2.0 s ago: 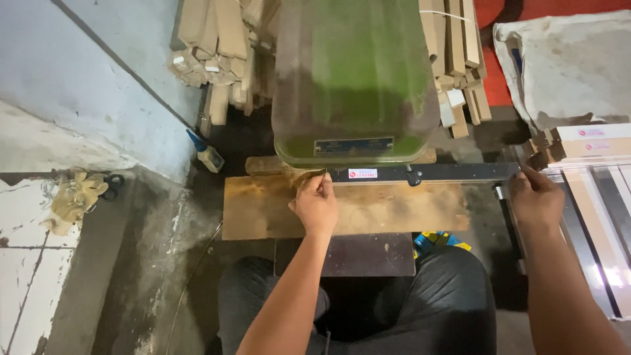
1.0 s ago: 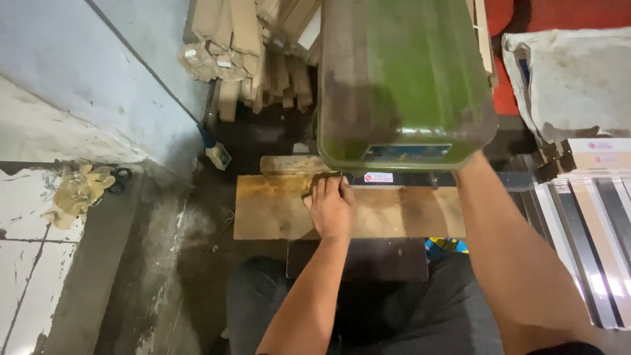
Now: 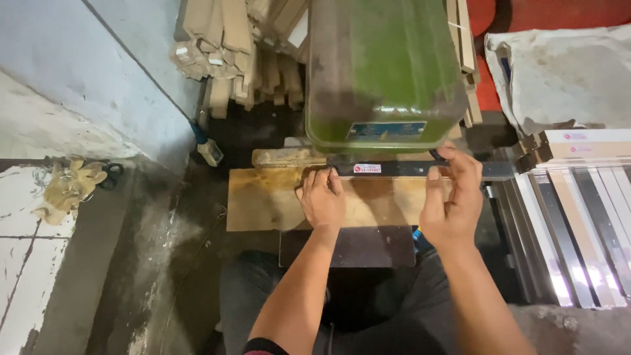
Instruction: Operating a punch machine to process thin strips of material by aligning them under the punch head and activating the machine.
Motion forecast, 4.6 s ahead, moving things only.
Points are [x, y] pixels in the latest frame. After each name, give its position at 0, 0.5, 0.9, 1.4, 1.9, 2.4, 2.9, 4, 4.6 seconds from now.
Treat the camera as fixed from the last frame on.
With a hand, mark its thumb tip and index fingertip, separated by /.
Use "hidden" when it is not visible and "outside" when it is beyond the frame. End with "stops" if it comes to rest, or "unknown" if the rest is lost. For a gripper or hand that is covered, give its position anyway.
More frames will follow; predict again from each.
stack of thin black-faced wooden strips with a label: [420, 170] [419, 170] [420, 171] [422, 169] [425, 170] [424, 171] [331, 182] [309, 172] [308, 173]
machine feed lever with black knobs: [438, 155] [439, 157] [447, 149] [411, 171] [415, 169] [412, 167] [412, 167] [412, 167] [403, 168]
left hand: [332, 172]/[331, 177] [331, 171]/[330, 178] [334, 172]/[331, 179] [333, 174]/[333, 180] [333, 175]/[333, 182] [333, 173]/[331, 178] [235, 191]/[235, 193] [321, 189]/[319, 171] [337, 193]/[336, 174]
right hand: [438, 174]/[440, 156] [437, 174]/[441, 156] [449, 155]/[448, 141] [447, 82]/[453, 75] [427, 157]/[417, 162] [513, 177]/[514, 175] [426, 190]/[424, 187] [398, 176]/[397, 175] [415, 165]/[407, 186]

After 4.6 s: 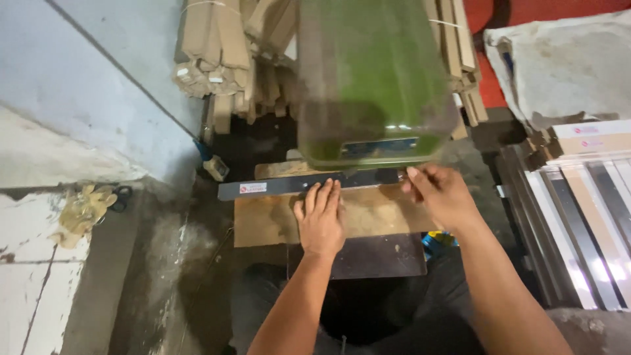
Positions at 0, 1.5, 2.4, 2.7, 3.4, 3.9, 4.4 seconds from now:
stack of thin black-faced wooden strips with a label: [310, 183] [308, 183] [309, 183] [308, 183] [309, 182] [272, 191] [269, 186]
machine feed lever with black knobs: [403, 175] [437, 159] [423, 177] [424, 168] [420, 172] stops
left hand: [339, 201]/[337, 183] [339, 204]/[339, 181] [341, 207]/[339, 183] [337, 205]/[339, 182] [259, 191]/[249, 188] [195, 204]/[187, 204] [192, 204]/[174, 201]
right hand: [415, 171]/[409, 192] [440, 177]/[440, 157] [433, 87]/[437, 64] [429, 135]/[421, 119] [401, 181]/[399, 180] [366, 188]/[366, 185] [362, 185]/[362, 181]

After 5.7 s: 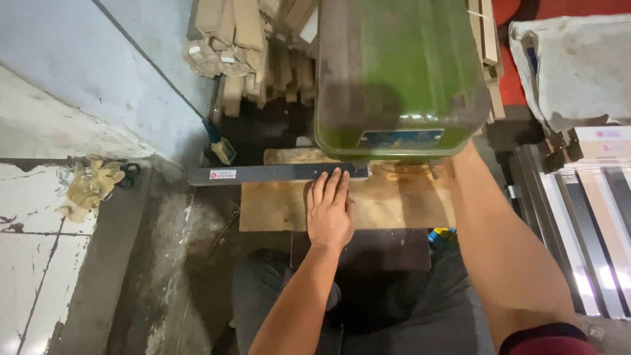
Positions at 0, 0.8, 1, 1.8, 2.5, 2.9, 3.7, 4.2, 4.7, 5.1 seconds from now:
stack of thin black-faced wooden strips with a label: [279, 174] [281, 173] [281, 173] [281, 174] [279, 172] [277, 172] [353, 189] [420, 174] stops
machine feed lever with black knobs: [433, 170] [467, 146] [459, 155] [421, 165] [434, 169] [439, 170] [439, 170] [439, 170] [439, 170] [437, 162]
left hand: [347, 196]/[346, 173] [348, 199]/[347, 174] [350, 198]/[348, 173] [351, 198]/[349, 173] [349, 199]/[348, 174] [329, 190]/[327, 167] [272, 203]/[256, 183] [339, 181]/[334, 165] stops
right hand: [407, 83]/[397, 90] [470, 164]/[469, 145] [463, 174]/[461, 157] [484, 114]/[490, 101] [446, 140]/[435, 151] [412, 178]/[405, 175] [447, 185]/[450, 188] [517, 176]/[515, 174] [488, 170]/[479, 163] [429, 165]/[439, 176]

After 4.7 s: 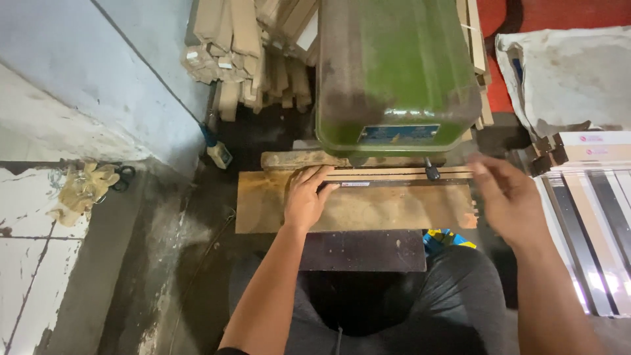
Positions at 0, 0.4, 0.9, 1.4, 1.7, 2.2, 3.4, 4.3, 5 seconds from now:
stack of thin black-faced wooden strips with a label: [414, 176] [413, 175] [414, 175] [414, 168] [414, 169] [413, 170] [400, 180] [294, 180] [295, 178]
left hand: [335, 183]/[331, 167] [333, 183]/[331, 167] [333, 186]/[331, 168] [328, 179]/[324, 166] [329, 178]/[324, 167] [326, 180]/[325, 166] [328, 188]/[313, 171] [334, 191]/[328, 168] [347, 182]/[337, 168]
right hand: [479, 169]/[470, 163] [422, 166]/[432, 177] [437, 169]/[423, 164] [420, 184]/[424, 182] [424, 183]/[424, 186] [419, 163]/[424, 173] [487, 192]/[484, 174] [367, 188]/[378, 168] [425, 172]/[412, 176]

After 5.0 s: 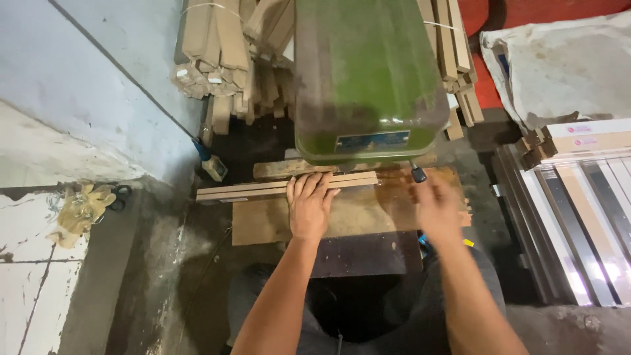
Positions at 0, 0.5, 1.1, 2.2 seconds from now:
machine feed lever with black knobs: [417, 174] [432, 163] [417, 174] [414, 167]
right hand: [412, 174]/[400, 179] [400, 166]/[407, 180] [421, 176]/[416, 180] [401, 166]/[408, 178]

